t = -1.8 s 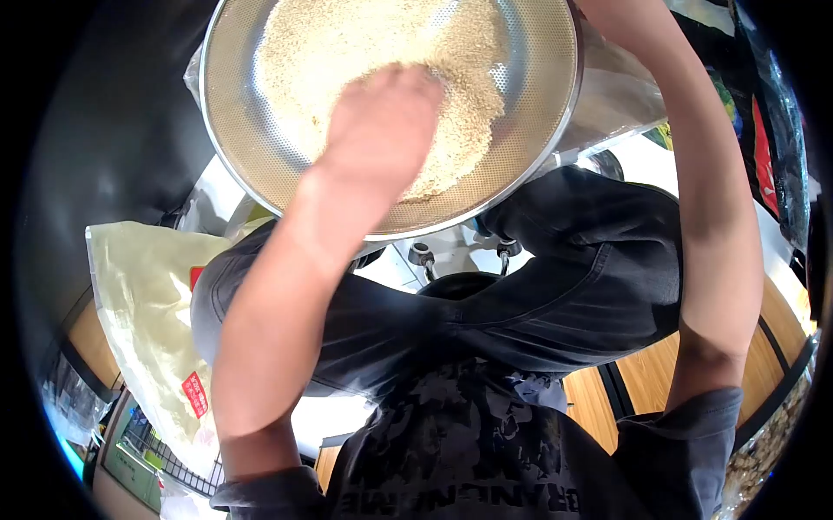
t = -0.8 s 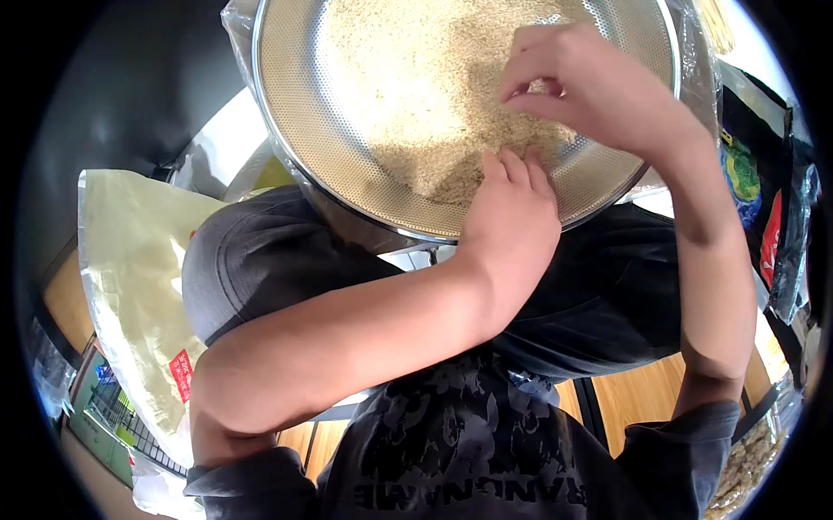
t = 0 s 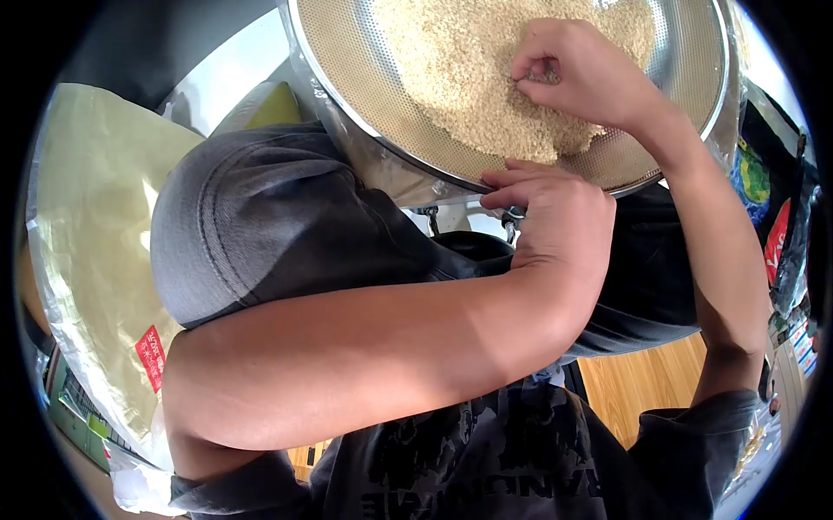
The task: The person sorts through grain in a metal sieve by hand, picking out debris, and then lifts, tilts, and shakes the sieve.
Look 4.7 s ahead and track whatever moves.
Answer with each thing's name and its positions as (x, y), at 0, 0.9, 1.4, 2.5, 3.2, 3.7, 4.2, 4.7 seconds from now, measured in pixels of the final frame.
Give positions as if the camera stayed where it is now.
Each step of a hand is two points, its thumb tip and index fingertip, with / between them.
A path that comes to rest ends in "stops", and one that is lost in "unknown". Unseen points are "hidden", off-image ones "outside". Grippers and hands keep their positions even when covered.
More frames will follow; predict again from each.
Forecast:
pile of pale grain: (501, 55) (516, 18) (516, 18) (506, 21) (503, 25) (504, 1) (500, 23) (503, 24)
left hand: (528, 209)/(522, 161) (531, 207)/(521, 163) (531, 200)/(525, 186) (528, 201)/(530, 159) (525, 203)/(530, 159) (495, 217)/(526, 162) (496, 214)/(533, 158) (528, 192)/(527, 160)
right hand: (527, 82)/(524, 70) (738, 51)/(728, 42) (745, 63)/(742, 62) outside outside (461, 83)/(437, 81) outside unknown

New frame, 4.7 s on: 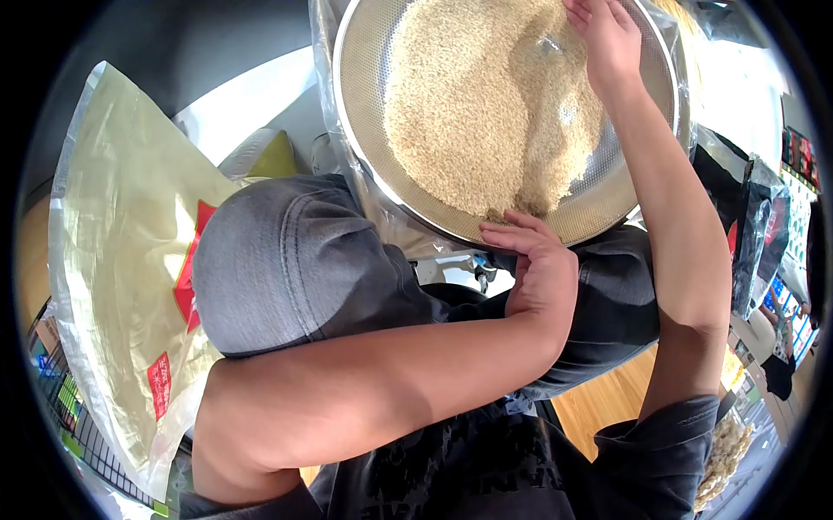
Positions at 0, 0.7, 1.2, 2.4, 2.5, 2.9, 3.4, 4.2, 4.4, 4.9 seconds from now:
right hand: outside (517, 69)/(513, 61) (517, 69)/(511, 62) (563, 41)/(580, 54) (579, 34)/(599, 48) (682, 40)/(682, 42) (677, 21)/(672, 14) (579, 70)/(576, 61) stops

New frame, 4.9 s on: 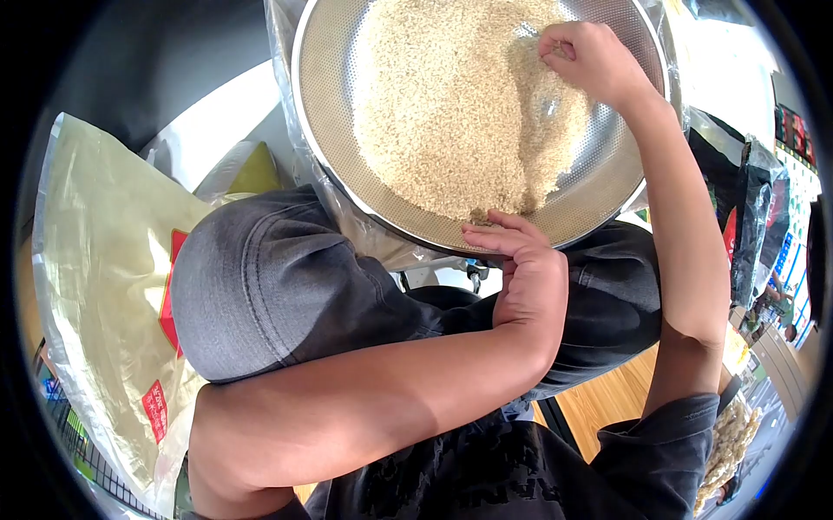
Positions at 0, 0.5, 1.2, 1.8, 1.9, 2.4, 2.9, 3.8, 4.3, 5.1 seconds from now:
pile of pale grain: (469, 101) (469, 103) (475, 87) (475, 87) (475, 87) (475, 87) (475, 87) (470, 82) (461, 88) (474, 86)
left hand: (494, 257)/(494, 221) (491, 256)/(495, 219) (502, 244)/(493, 222) (497, 258)/(501, 217) (496, 259)/(500, 218) (491, 263)/(496, 223) (485, 262)/(492, 223) (505, 242)/(491, 221) (504, 247)/(490, 221) (522, 236)/(504, 213)
right hand: (553, 55)/(549, 49) (551, 53)/(549, 46) (575, 32)/(574, 33) (695, 23)/(693, 26) (693, 24)/(691, 24) (684, 22)/(689, 39) outside (415, 98)/(402, 112) outside outside

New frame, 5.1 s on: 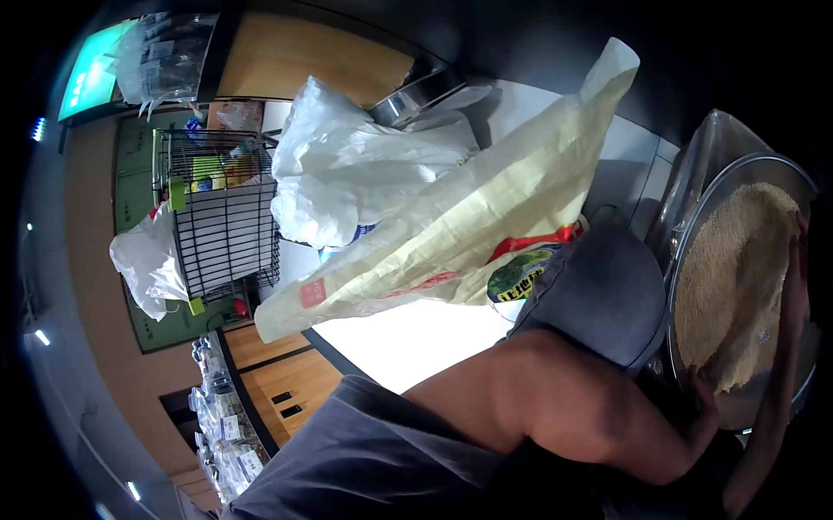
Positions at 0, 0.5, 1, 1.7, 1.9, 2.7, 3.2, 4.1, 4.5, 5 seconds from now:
right hand: (796, 237)/(798, 215) (795, 243)/(798, 216) (742, 273)/(739, 240) (776, 217)/(772, 187) (761, 222)/(757, 189) (713, 365)/(705, 349) (737, 259)/(737, 257) stops

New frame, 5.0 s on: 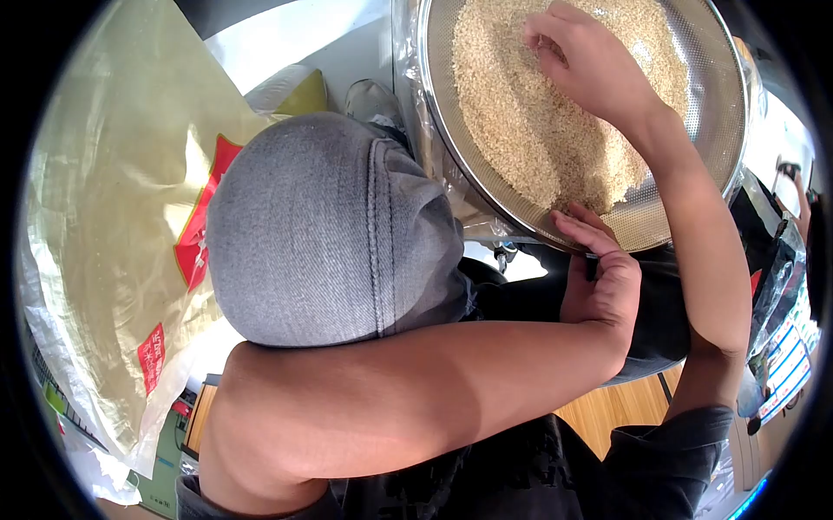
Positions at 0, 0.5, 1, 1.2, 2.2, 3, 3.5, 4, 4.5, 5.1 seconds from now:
left hand: (579, 242)/(574, 212) (579, 243)/(573, 213) (579, 242)/(572, 213) (580, 242)/(573, 214) (571, 245)/(572, 215) (554, 248)/(570, 215) (571, 239)/(563, 219) stops

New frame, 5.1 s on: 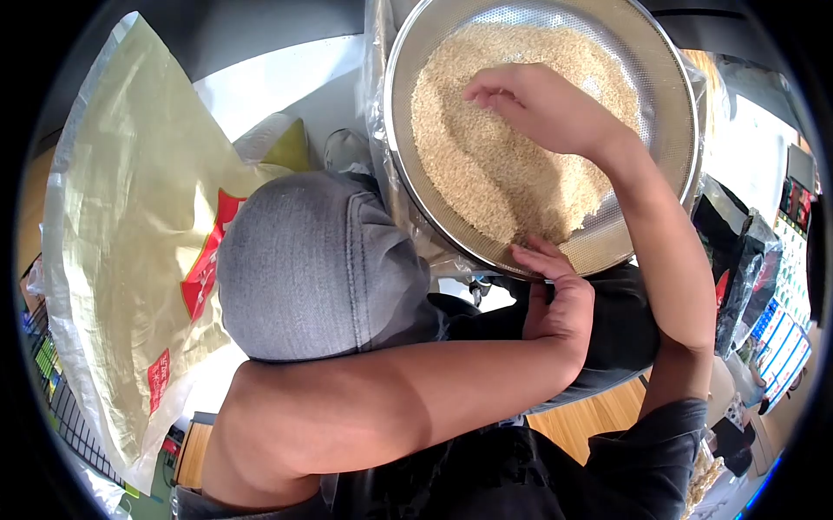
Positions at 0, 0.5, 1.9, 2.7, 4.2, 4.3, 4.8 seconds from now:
right hand: (496, 100)/(471, 89) (515, 183)/(498, 188) (505, 170)/(488, 176) (517, 153)/(514, 165) (557, 71)/(521, 69) (545, 133)/(521, 148) (495, 55)/(460, 54)

